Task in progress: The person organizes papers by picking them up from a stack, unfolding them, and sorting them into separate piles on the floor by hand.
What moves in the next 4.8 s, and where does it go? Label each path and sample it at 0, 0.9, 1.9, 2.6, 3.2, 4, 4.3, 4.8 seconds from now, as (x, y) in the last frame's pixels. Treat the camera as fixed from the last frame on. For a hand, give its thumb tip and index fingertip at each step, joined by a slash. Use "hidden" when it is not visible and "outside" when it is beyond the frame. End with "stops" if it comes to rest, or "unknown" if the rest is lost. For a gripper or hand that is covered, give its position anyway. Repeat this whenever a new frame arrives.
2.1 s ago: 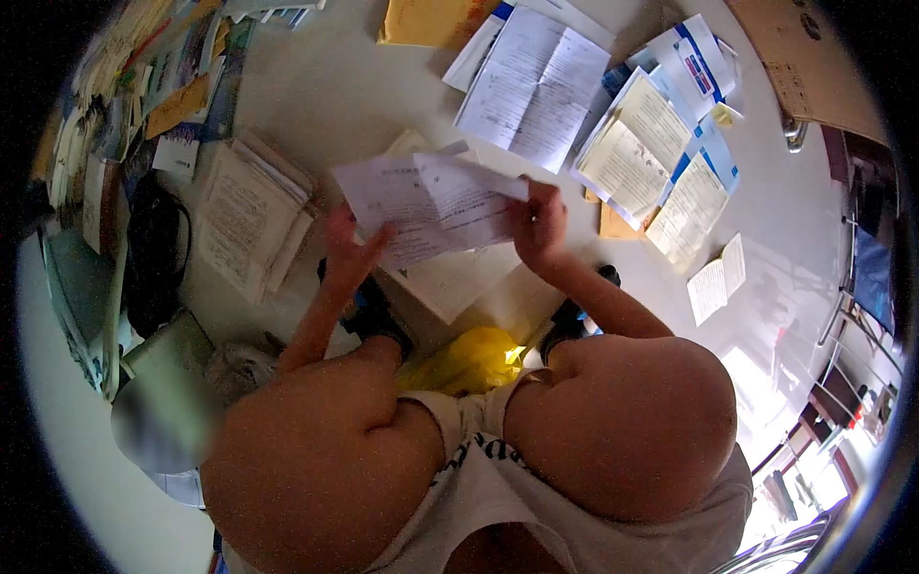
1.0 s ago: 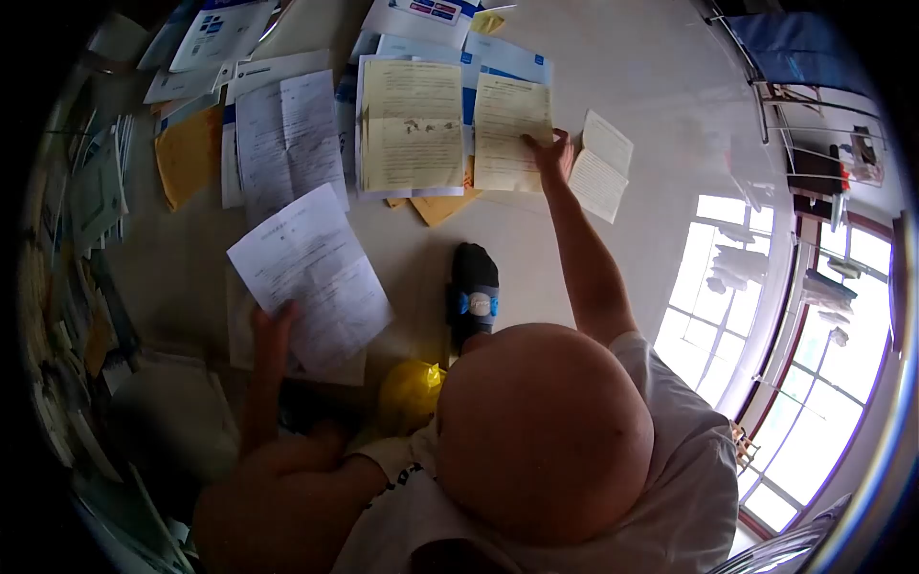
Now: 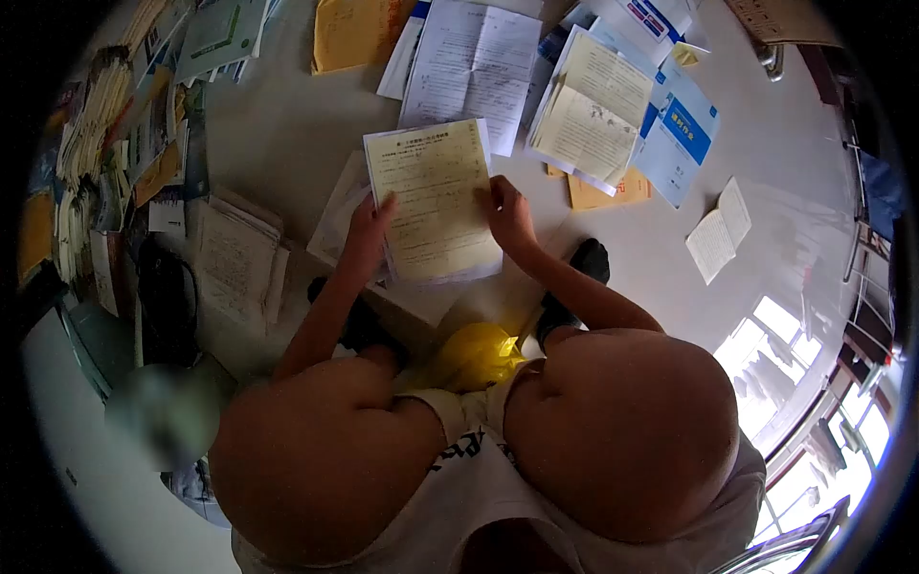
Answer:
white creased exam sheet: (445, 278) (361, 156) (480, 123) (472, 123) (398, 198) (403, 194) (629, 220) hidden
yellowish printed sheet: (434, 201) (445, 189) (495, 204) (489, 204) (486, 204) (490, 203) (630, 140) (679, 152)
left hand: (403, 204)/(403, 187) (427, 227)/(421, 209) (442, 241)/(438, 215) (462, 265)/(450, 220) (457, 264)/(453, 224) (457, 257)/(449, 219) (448, 241)/(451, 214) (359, 234)/(347, 220)
right hand: (479, 191)/(490, 197) (496, 181)/(498, 170) (529, 165)/(520, 138) (523, 166)/(510, 144) (517, 160)/(516, 156) (519, 169)/(519, 146) (678, 145)/(677, 147) (700, 170)/(707, 173)

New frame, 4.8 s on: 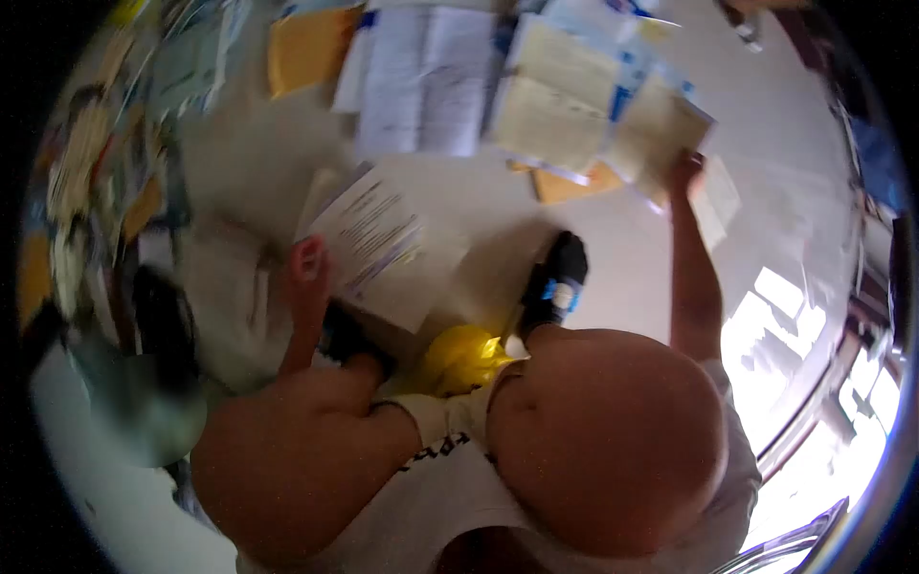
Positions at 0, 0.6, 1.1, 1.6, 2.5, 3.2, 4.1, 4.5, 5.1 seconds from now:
cream exam paper: (366, 237) (366, 237) (357, 226) (354, 219) (449, 196) (409, 203) (271, 107) stops
left hand: (327, 254)/(315, 241) (356, 266)/(339, 243) (356, 265)/(336, 241) (340, 275)/(333, 247) (387, 281)/(412, 222) (387, 245)/(388, 204) (250, 109)/(236, 89) (307, 189)/(282, 168) (350, 262)/(330, 234)
right hand: (681, 150)/(689, 153) (401, 214)/(394, 185) (398, 220)/(386, 207) (403, 185)/(408, 178) (441, 167)/(418, 177) (442, 169)/(444, 174) (393, 217)/(389, 176) (381, 216)/(356, 178) (368, 215)/(357, 177)

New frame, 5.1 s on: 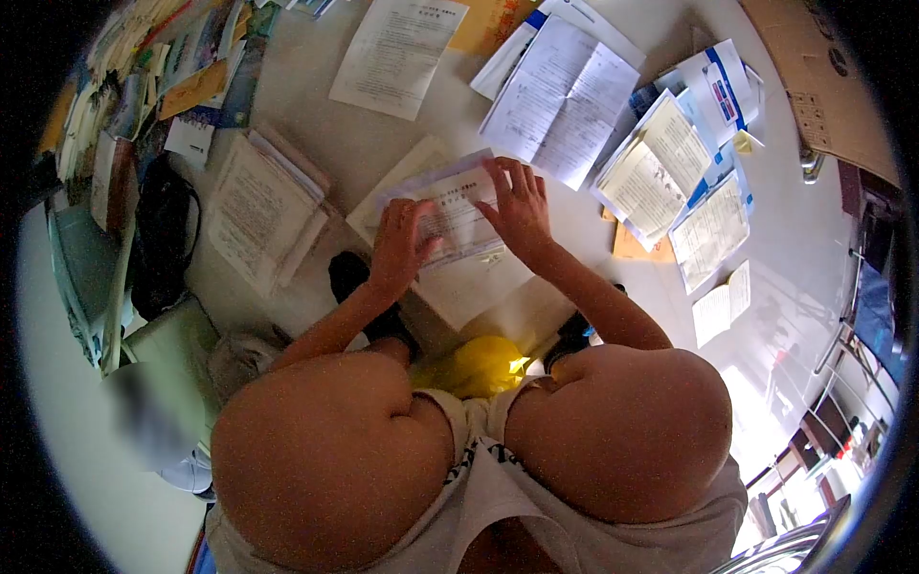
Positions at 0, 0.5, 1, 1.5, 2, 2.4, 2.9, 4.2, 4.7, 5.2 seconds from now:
cream exam paper: (452, 212) (449, 213) (493, 212) (610, 220) (699, 272) (721, 241) (722, 242) (704, 240) stops
left hand: (435, 240)/(431, 205) (438, 241)/(441, 207) (447, 265)/(415, 204) (544, 235)/(541, 214) (559, 301)/(570, 273) (516, 280)/(528, 263) (489, 241)/(497, 229) (453, 284)/(455, 232) unknown
right hand: (478, 204)/(487, 164) (485, 207)/(490, 178) (541, 229)/(548, 222) (649, 209)/(657, 195) (706, 267)/(704, 261) (735, 250)/(733, 252) (740, 251)/(738, 253) (498, 204)/(497, 174) (496, 209)/(496, 182) (489, 194)/(497, 180)

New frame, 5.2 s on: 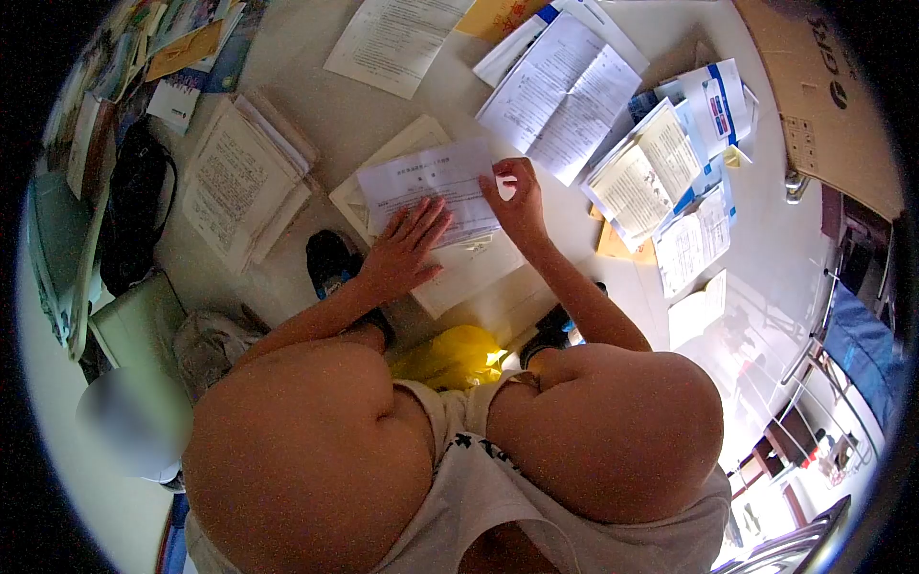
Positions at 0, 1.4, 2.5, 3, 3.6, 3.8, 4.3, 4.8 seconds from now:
cream exam paper: (393, 37) (393, 37) (393, 37) (393, 37) (393, 37) (393, 37) (393, 37) (424, 4)
white folded exam booklet: (429, 192) (459, 167) (481, 182) (446, 137) (458, 210) (460, 173) (409, 187) (382, 185)
left hand: (441, 270)/(446, 216) (429, 254)/(442, 150) (442, 243)/(439, 123) (404, 181)/(351, 104) (385, 172)/(394, 152) (338, 169)/(348, 160) (371, 193)/(368, 171) (352, 210)/(355, 188)
right hand: (483, 181)/(492, 167) (614, 159)/(567, 140) (610, 152)/(549, 141) (556, 187)/(552, 136) (510, 214)/(502, 203) (531, 196)/(531, 178) (470, 85)/(478, 91) outside

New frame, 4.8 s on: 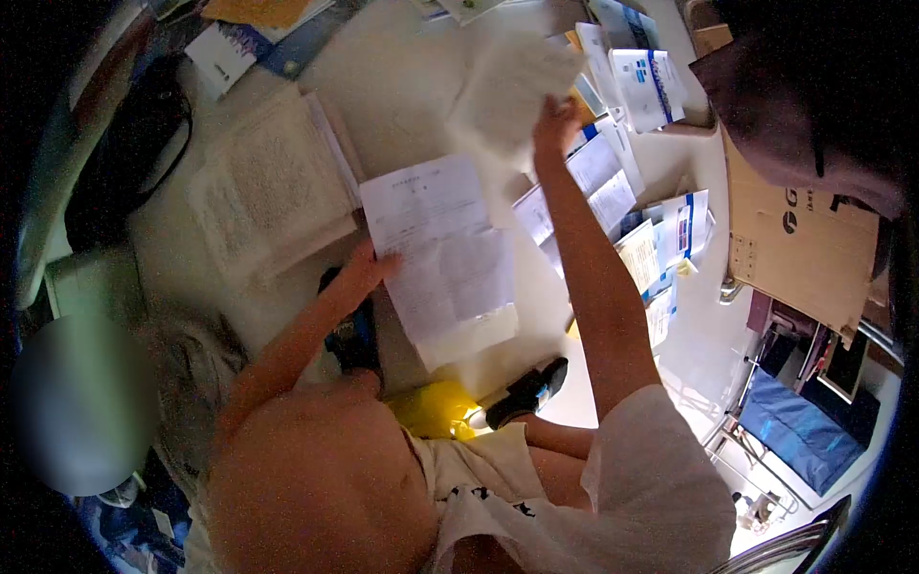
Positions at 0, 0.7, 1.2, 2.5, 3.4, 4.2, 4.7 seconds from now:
cream exam paper: (514, 93) (442, 247) (454, 237) (485, 102) stops
white folded exam booklet: (435, 247) (424, 205) (500, 179) (554, 238) stops
white exam sheet with photos: hidden hidden hidden (464, 276) (495, 271) (482, 256) (475, 216)
left hand: (401, 262)/(402, 239) (413, 254)/(400, 228) (417, 246)/(414, 231) (428, 281)/(436, 250) (425, 283)/(436, 284) (410, 278)/(429, 266) (422, 258)/(395, 215)
right hand: (546, 96)/(561, 96) (471, 230)/(480, 219) (488, 220)/(503, 204) (500, 263)/(518, 244) (532, 273)/(549, 233) (538, 255)/(526, 228) (554, 238)/(528, 220)

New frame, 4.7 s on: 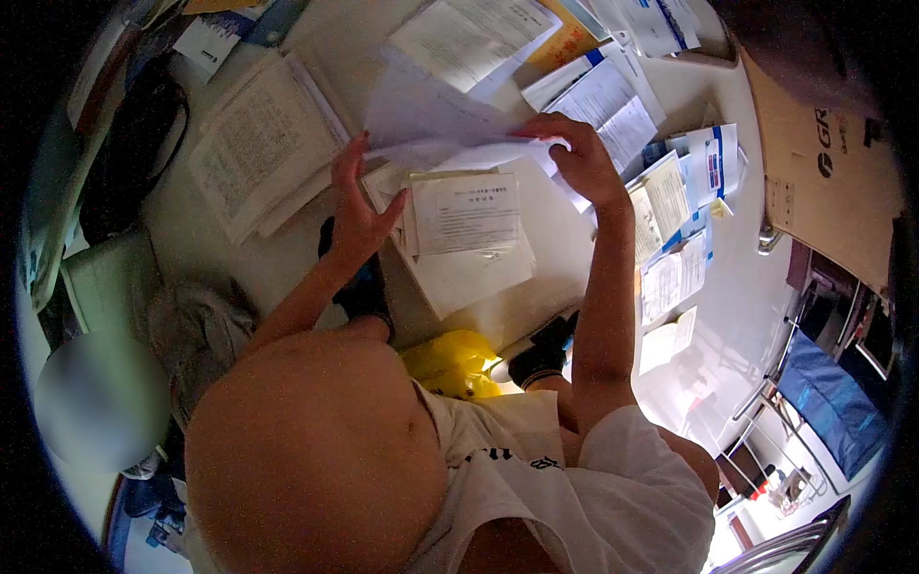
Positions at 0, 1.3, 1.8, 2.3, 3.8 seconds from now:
white exam sheet with photos: (448, 129) (432, 131) (543, 173) (605, 260) (623, 353)
cream exam paper: (465, 212) (465, 212) (465, 212) (465, 212) (522, 215)
left hand: (408, 189)/(372, 145) (388, 160)/(383, 151) (493, 231)/(487, 181) (563, 284)/(561, 270) (439, 235)/(437, 196)
right hand: (553, 155)/(518, 135) (439, 204)/(439, 144) (627, 223)/(606, 198) (638, 291)/(639, 281) (517, 226)/(529, 195)

